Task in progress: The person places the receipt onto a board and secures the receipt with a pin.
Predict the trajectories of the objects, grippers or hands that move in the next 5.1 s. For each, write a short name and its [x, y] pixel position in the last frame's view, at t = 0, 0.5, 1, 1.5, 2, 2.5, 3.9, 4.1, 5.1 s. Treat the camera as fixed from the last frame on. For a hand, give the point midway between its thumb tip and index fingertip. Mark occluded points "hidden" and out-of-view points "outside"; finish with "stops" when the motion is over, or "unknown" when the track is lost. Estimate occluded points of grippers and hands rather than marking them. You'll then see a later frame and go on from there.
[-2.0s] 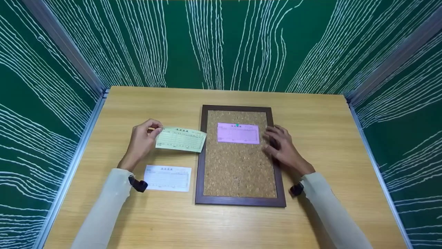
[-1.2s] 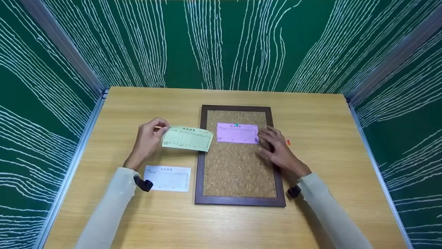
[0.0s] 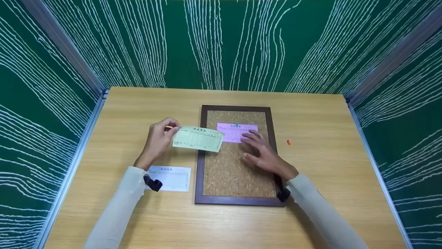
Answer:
light green receipt: [198, 139] [205, 138] [212, 139] [218, 139] [222, 140] [224, 140] [232, 145] [234, 147] [234, 152]
left hand: [189, 126] [196, 124] [202, 125] [208, 126] [211, 127] [212, 128] [219, 134] [220, 135] [223, 140]
right hand: [250, 146] [247, 146] [246, 147] [250, 147] [252, 148] [254, 148] [263, 153] [264, 154] [265, 160]

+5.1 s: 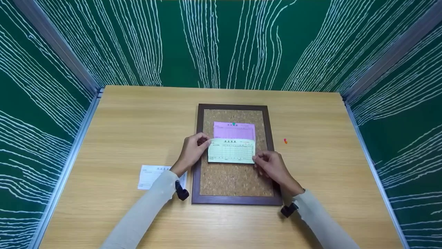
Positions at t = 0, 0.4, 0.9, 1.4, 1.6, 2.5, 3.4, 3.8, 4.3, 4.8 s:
right hand: [263, 159] [263, 160] [265, 161] [267, 160] [266, 160] [267, 160] [267, 160] [267, 160] [268, 157] [272, 152]

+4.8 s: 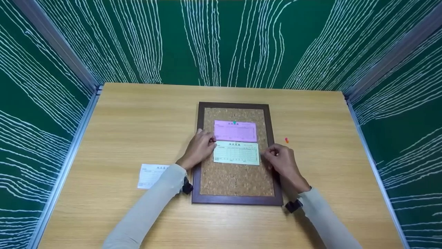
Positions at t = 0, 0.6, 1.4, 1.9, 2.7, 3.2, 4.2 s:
right hand: [274, 152] [276, 149] [280, 145] [286, 141] [293, 140] stops

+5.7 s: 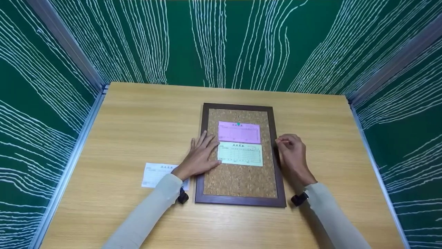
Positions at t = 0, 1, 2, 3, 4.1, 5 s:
orange push pin: [276, 141] [262, 142] [245, 144] [239, 145] stops
right hand: [286, 139] [270, 139] [254, 142] [248, 143] stops

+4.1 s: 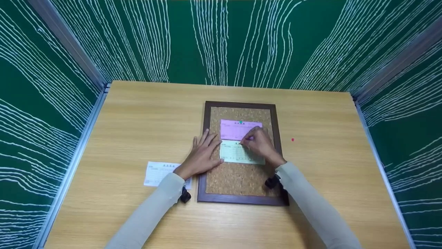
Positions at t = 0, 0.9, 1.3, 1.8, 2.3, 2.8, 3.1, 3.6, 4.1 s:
right hand: [251, 140] [253, 141] [253, 142] [253, 141] [251, 141] [250, 141] [250, 141] [253, 139] [268, 137]

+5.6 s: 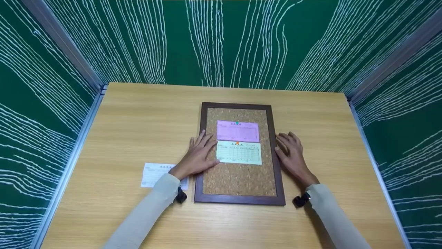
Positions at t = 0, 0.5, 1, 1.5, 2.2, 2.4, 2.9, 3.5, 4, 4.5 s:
left hand: [228, 150] [219, 147] [206, 147] [197, 151] [181, 155] [178, 156] [168, 158] [160, 162] [157, 163] [155, 164]

